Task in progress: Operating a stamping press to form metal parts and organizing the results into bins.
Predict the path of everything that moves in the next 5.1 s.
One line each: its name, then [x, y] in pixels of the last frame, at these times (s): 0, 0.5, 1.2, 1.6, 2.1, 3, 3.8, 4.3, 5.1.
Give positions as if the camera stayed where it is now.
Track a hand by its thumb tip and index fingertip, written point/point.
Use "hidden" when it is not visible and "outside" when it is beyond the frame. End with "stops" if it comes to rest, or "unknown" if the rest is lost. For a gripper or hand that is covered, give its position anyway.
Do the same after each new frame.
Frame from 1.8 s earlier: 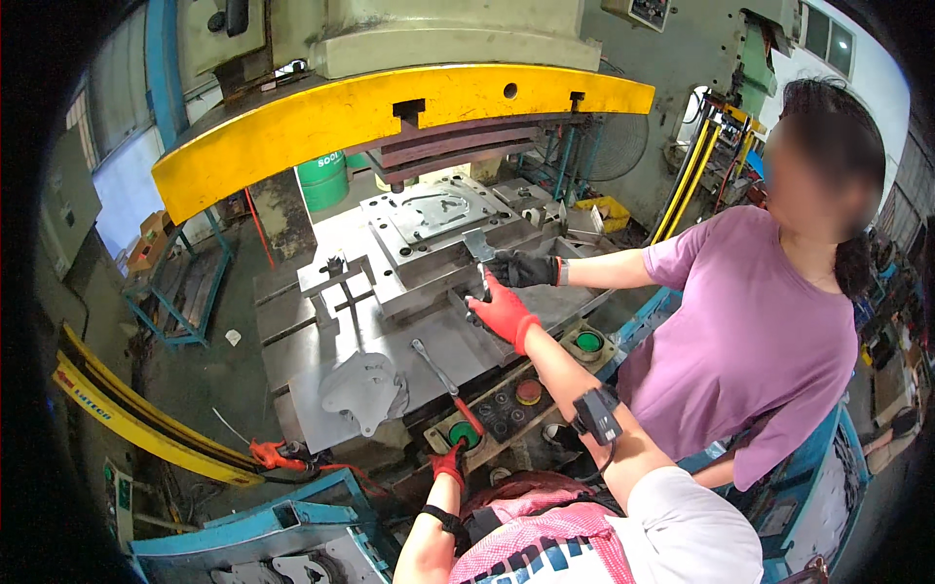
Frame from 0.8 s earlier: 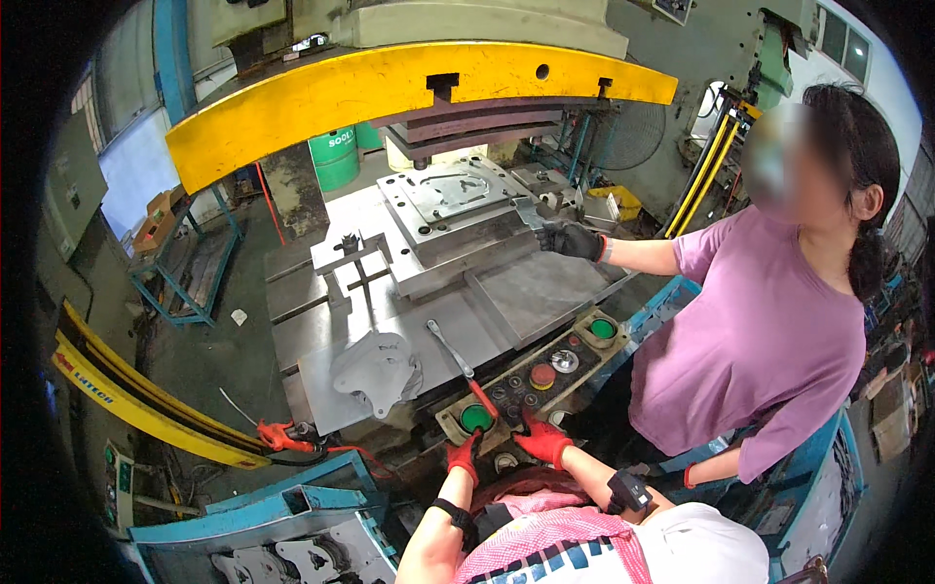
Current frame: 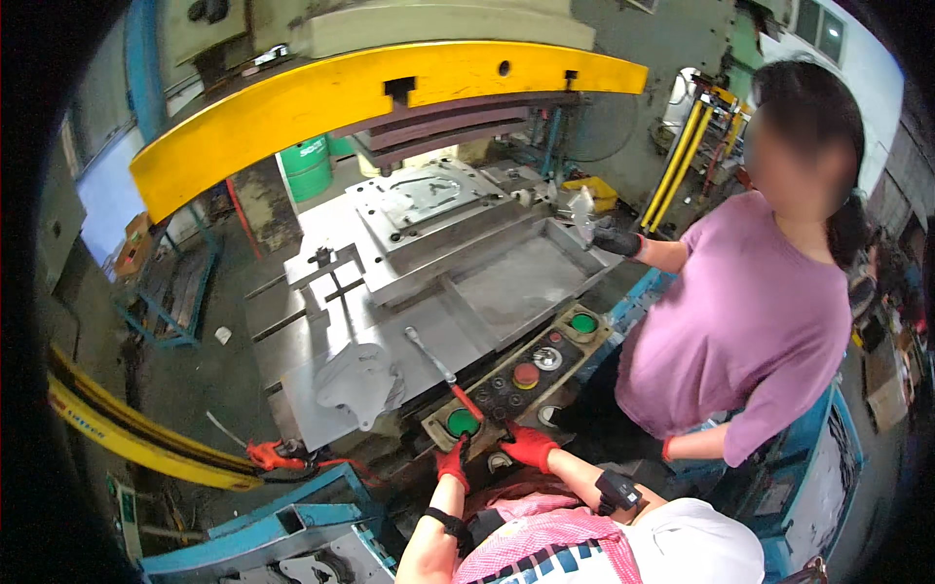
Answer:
left hand: [461, 438]/[440, 444] [459, 436]/[438, 446] [457, 435]/[445, 445] [450, 436]/[464, 444] [448, 436]/[463, 442] [452, 439]/[455, 441] [444, 437]/[452, 441] [440, 450]/[442, 441] [458, 433]/[466, 439]

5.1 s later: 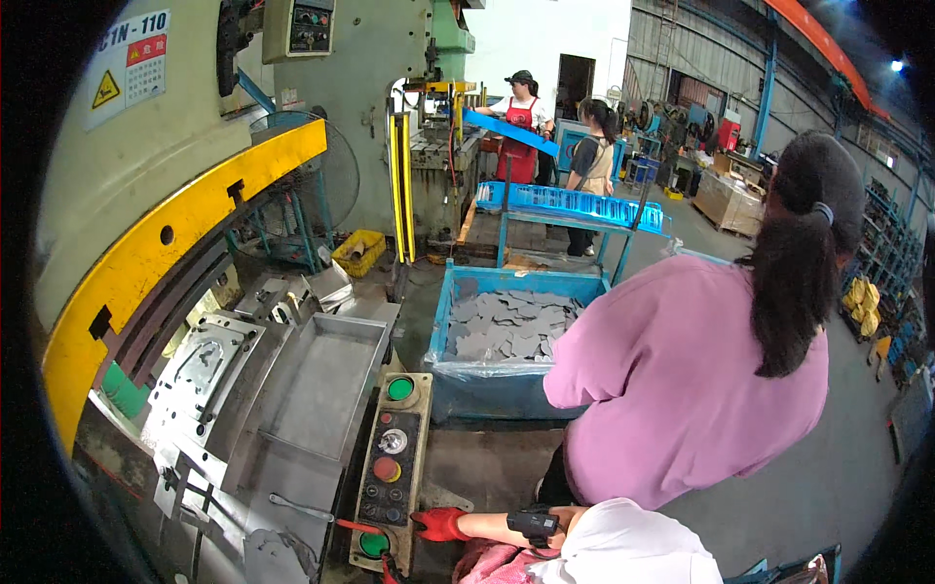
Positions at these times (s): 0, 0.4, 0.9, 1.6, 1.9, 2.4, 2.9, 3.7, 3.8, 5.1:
red-handled metal pickup tool: [326, 517] [326, 517] [326, 517] [326, 517] [326, 517] [317, 519] [321, 520] [247, 431] [231, 410] [314, 581]
single stamped metal plate: [199, 366] [199, 366] [199, 366] [199, 366] [199, 366] [199, 366] [199, 366] [199, 366] [199, 366] [273, 570]
left hand: [385, 547]/[399, 544] [383, 545]/[397, 543] [383, 552]/[398, 549] [396, 558]/[404, 566] [383, 566]/[398, 565] [363, 529]/[344, 549] [355, 525]/[353, 535] [289, 460]/[293, 463] [260, 429]/[267, 438] outside
right hand: [418, 537]/[411, 516] [420, 538]/[413, 519] [426, 534]/[423, 517] [428, 522]/[424, 508] [395, 499]/[392, 486] [386, 459]/[375, 448] [390, 435]/[384, 430] [349, 410]/[339, 404] [352, 401]/[342, 394] [348, 387]/[335, 387]

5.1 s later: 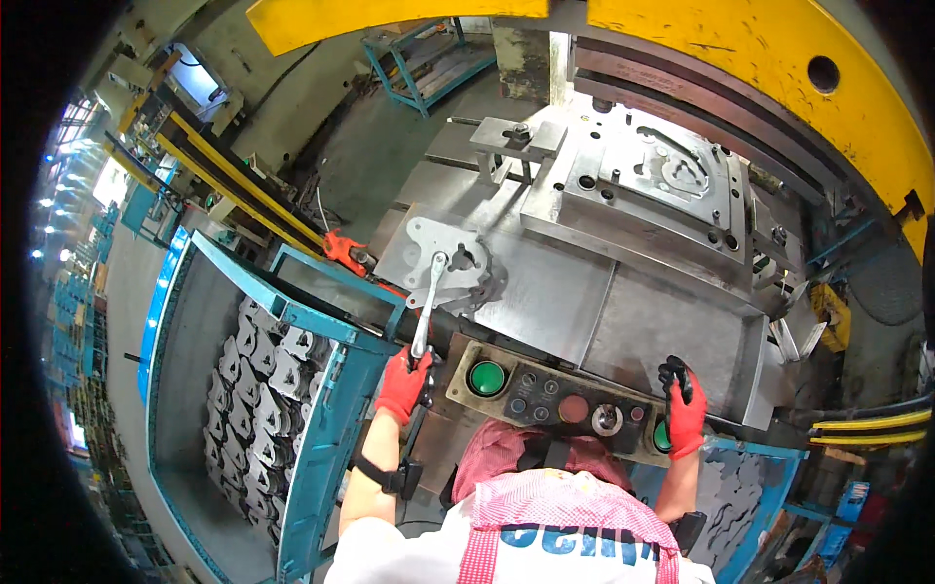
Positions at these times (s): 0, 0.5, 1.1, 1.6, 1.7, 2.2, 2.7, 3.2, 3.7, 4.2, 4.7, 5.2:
red-handled metal pickup tool: [425, 318] [415, 323] [524, 319] [526, 332] stops
stack of stamped metal plates: [462, 286] [462, 286] [462, 286] [462, 286] [462, 286] [454, 265] [469, 273] [472, 281] [488, 293] [478, 303] [456, 275] [463, 281]
left hand: [428, 354]/[426, 354] [421, 347]/[433, 367] [521, 349]/[516, 347] [521, 360]/[493, 327] [479, 344]/[434, 306] [436, 307]/[417, 271] [438, 293]/[435, 263] [434, 300]/[435, 285] [471, 332]/[455, 303] [454, 311]/[467, 309] [451, 311]/[440, 269] [458, 307]/[443, 255]
right hand: [674, 382]/[676, 363] [656, 383]/[663, 365] [652, 390]/[660, 373] [657, 411]/[662, 394] [652, 409]/[657, 392] [555, 390]/[563, 352] [475, 248]/[507, 236] [491, 264]/[523, 249] [505, 280]/[526, 259] [488, 287]/[516, 282] [488, 285]/[488, 250] [474, 293]/[489, 233]

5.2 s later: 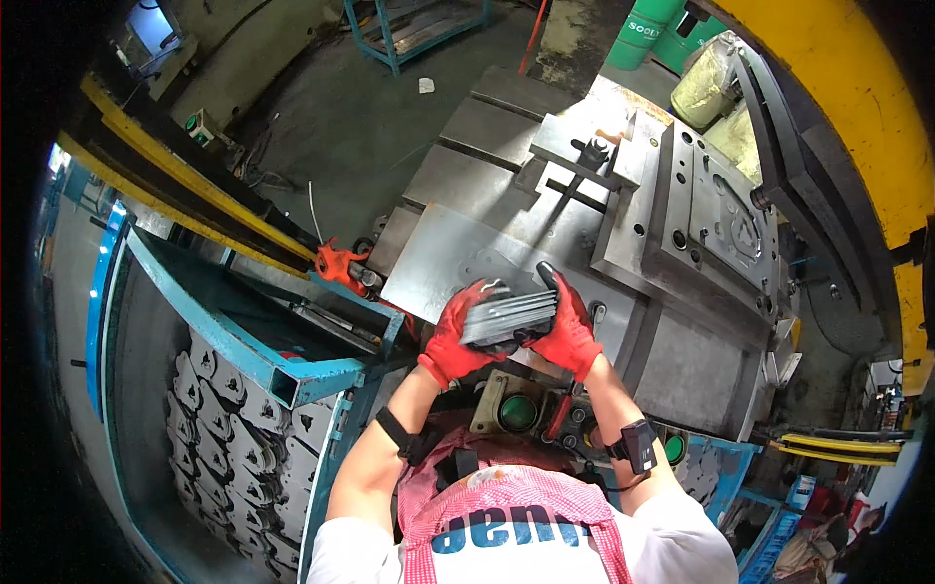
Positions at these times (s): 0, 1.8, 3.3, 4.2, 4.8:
stack of stamped metal plates: [510, 318] [493, 352] [307, 396] [344, 388] [315, 394]
left hand: [504, 350]/[492, 290] [475, 426]/[467, 390] [303, 400]/[306, 386] [346, 383]/[346, 368] [313, 370]/[297, 352]
right hand: [524, 334]/[552, 269] [538, 372]/[540, 334] [347, 445]/[339, 408] [351, 441]/[338, 406] unknown

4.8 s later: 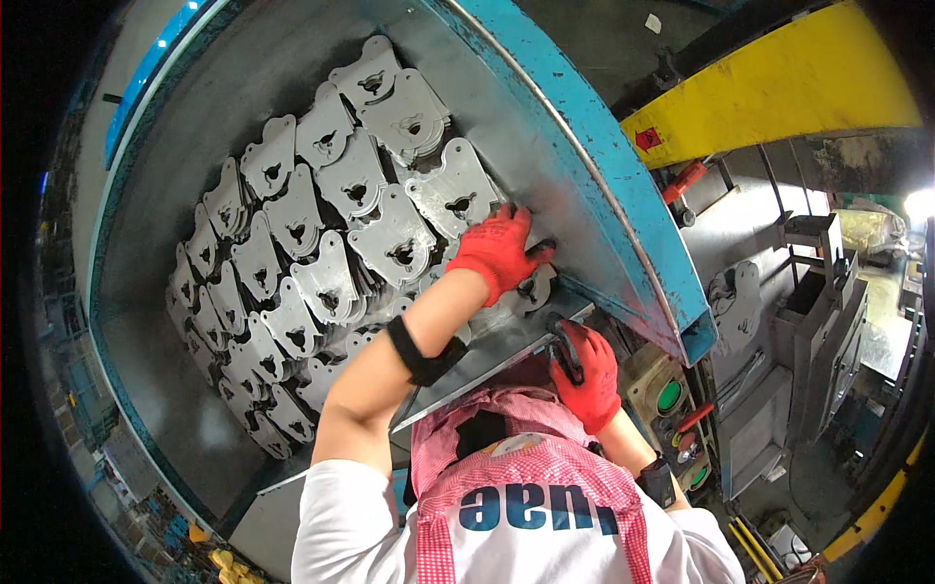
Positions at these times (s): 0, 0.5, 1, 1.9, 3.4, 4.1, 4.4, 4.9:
stack of stamped metal plates: [733, 307] hidden hidden hidden [704, 340] [779, 330] [768, 328] [759, 330]
left hand: [538, 254]/[515, 215] [477, 315]/[463, 259] [488, 306]/[477, 251] [452, 342]/[435, 289] [672, 332]/[679, 327] [746, 335]/[762, 255] [733, 330]/[765, 284] [765, 312]/[767, 297]

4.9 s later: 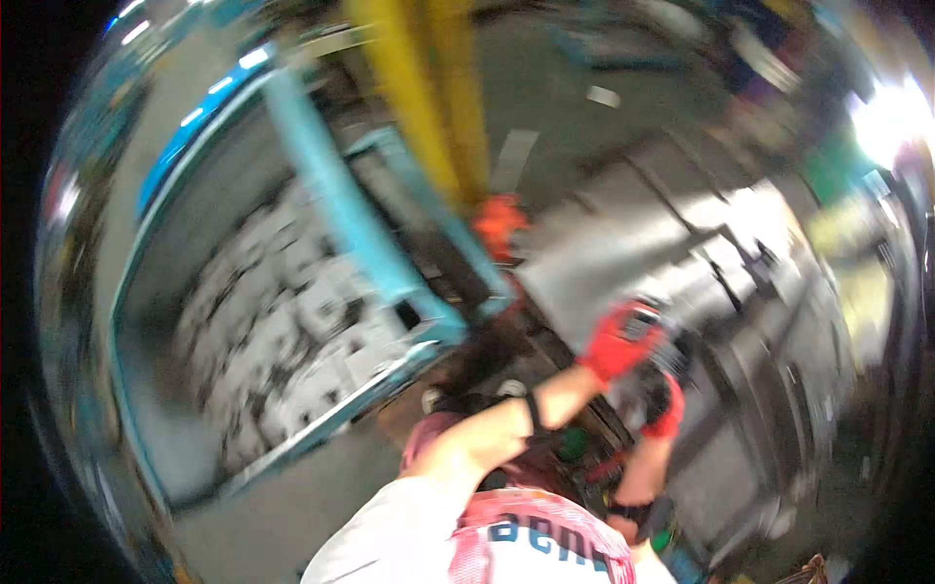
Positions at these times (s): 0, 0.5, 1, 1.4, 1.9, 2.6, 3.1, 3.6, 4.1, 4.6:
stack of stamped metal plates: [653, 355] [676, 347] [676, 353] [677, 346] [554, 406] [320, 414] [338, 364] [278, 401] [311, 432] [306, 425]
left hand: [658, 334]/[656, 316] [677, 340]/[672, 319] [638, 371]/[660, 310] [647, 367]/[654, 334] [517, 436]/[516, 411] [318, 435]/[328, 423] [315, 382]/[327, 377] [275, 422]/[278, 414] [263, 419]/[272, 410] [231, 448]/[228, 438]
right hand: [668, 386]/[658, 372] [671, 373]/[702, 345] [683, 371]/[702, 348] [689, 367]/[703, 343] [610, 425]/[618, 394] [336, 432]/[343, 400] [368, 360]/[371, 354] [283, 406]/[274, 387] [306, 416]/[316, 408] [302, 417]/[312, 407]

